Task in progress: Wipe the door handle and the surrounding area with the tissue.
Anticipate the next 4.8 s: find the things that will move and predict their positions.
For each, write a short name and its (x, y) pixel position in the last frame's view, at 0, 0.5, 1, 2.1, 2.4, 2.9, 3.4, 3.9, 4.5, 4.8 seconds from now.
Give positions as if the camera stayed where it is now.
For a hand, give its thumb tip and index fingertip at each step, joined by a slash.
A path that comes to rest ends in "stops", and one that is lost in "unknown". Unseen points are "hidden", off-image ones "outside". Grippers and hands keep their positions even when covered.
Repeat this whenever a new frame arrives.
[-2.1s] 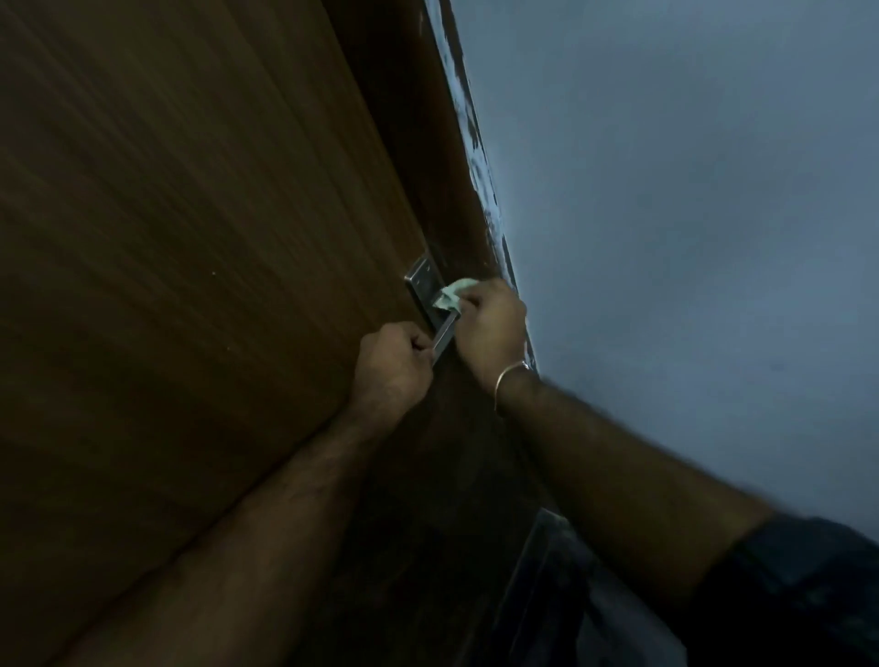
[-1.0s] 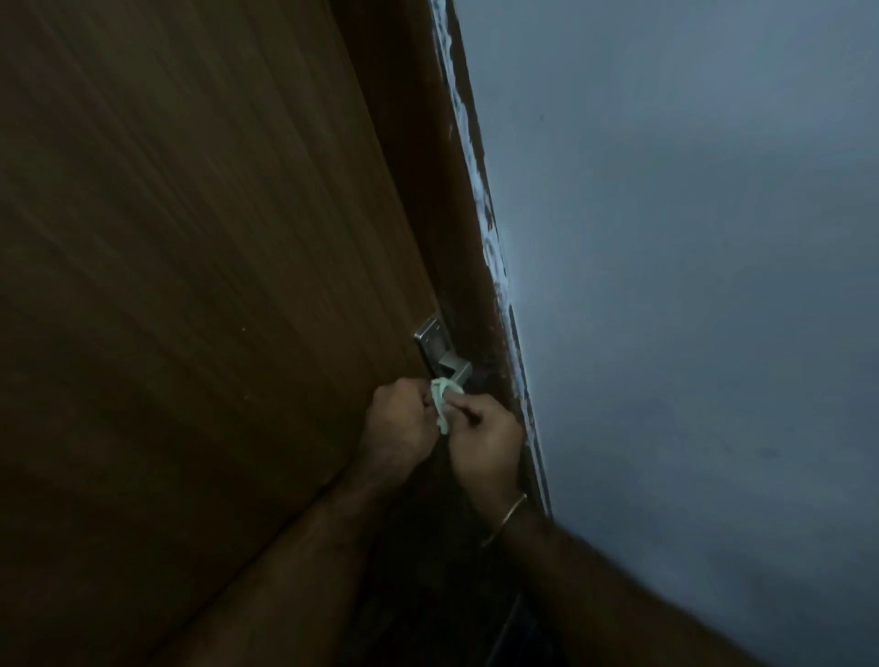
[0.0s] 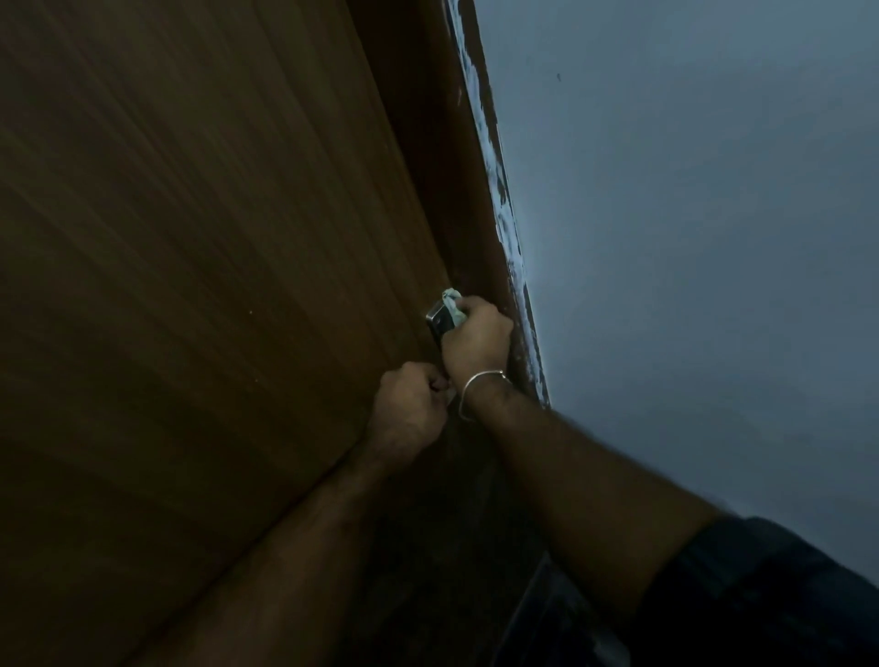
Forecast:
crumpled pale green tissue: (453, 305) (420, 320) (424, 326) (425, 341) (454, 323) (438, 324) (425, 317) (461, 346) (446, 378) (451, 409)
left hand: (442, 388)/(450, 397) (442, 394)/(442, 401) (440, 389)/(443, 392) (437, 392)/(443, 397) (437, 391)/(448, 394) (437, 394)/(445, 393) (443, 389)/(446, 397) (444, 389)/(450, 385) (450, 374)/(456, 390) (453, 411)/(460, 409)
right hand: (453, 329)/(460, 297) (439, 334)/(422, 319) (436, 336)/(427, 325) (443, 348)/(431, 338) (461, 337)/(462, 314) (450, 339)/(441, 326) (430, 323)/(429, 313) (472, 350)/(467, 341) (457, 383)/(455, 370) (459, 414)/(462, 399)

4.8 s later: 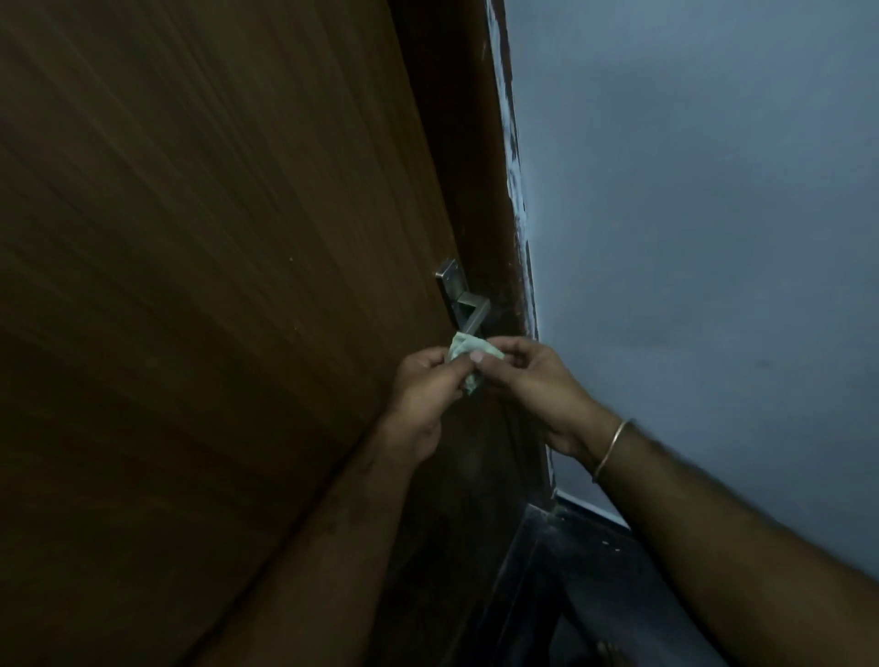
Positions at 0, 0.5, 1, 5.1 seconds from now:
crumpled pale green tissue: (471, 355) (495, 392) (473, 410) hidden
left hand: (474, 356)/(478, 354) (484, 400)/(488, 379) (461, 399)/(453, 378) unknown
right hand: (481, 357)/(480, 346) (499, 401)/(489, 381) (485, 388)/(473, 373) unknown

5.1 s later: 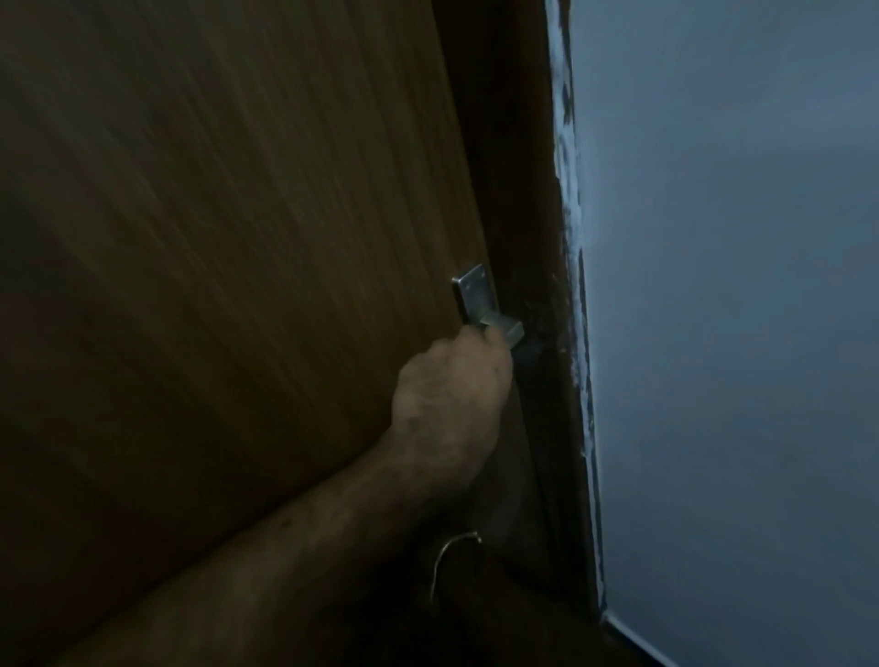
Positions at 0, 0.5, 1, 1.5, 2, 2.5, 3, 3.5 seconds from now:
crumpled pale green tissue: hidden (516, 373) (506, 384) (510, 354) (509, 296) (493, 310) (489, 303) (466, 235)

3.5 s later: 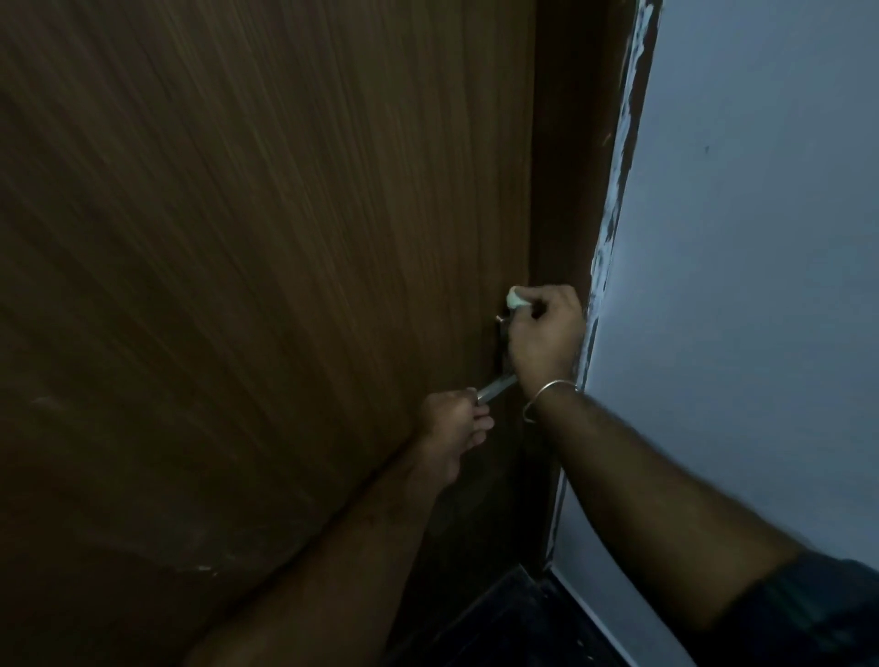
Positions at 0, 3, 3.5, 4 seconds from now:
crumpled pale green tissue: (518, 298) (344, 330) hidden hidden
right hand: (528, 305)/(516, 291) (392, 309)/(384, 294) unknown

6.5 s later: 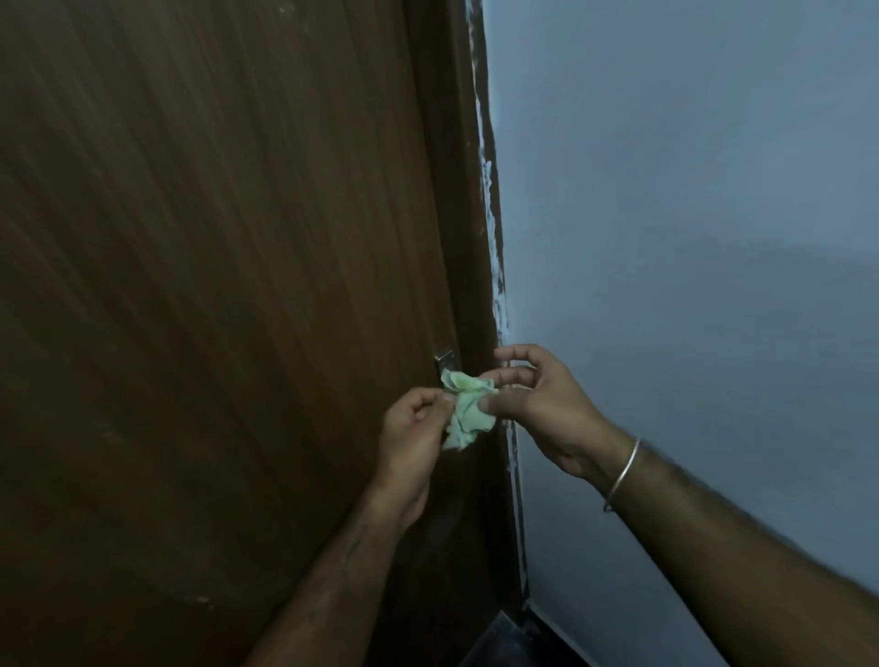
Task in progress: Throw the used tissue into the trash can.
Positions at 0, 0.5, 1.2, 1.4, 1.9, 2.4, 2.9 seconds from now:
crumpled pale green tissue: (468, 407) (529, 507) outside outside hidden hidden hidden
left hand: (451, 399)/(459, 394) (513, 498)/(513, 477) outside outside unknown
right hand: (481, 406)/(493, 357) (572, 504)/(590, 485) outside unknown

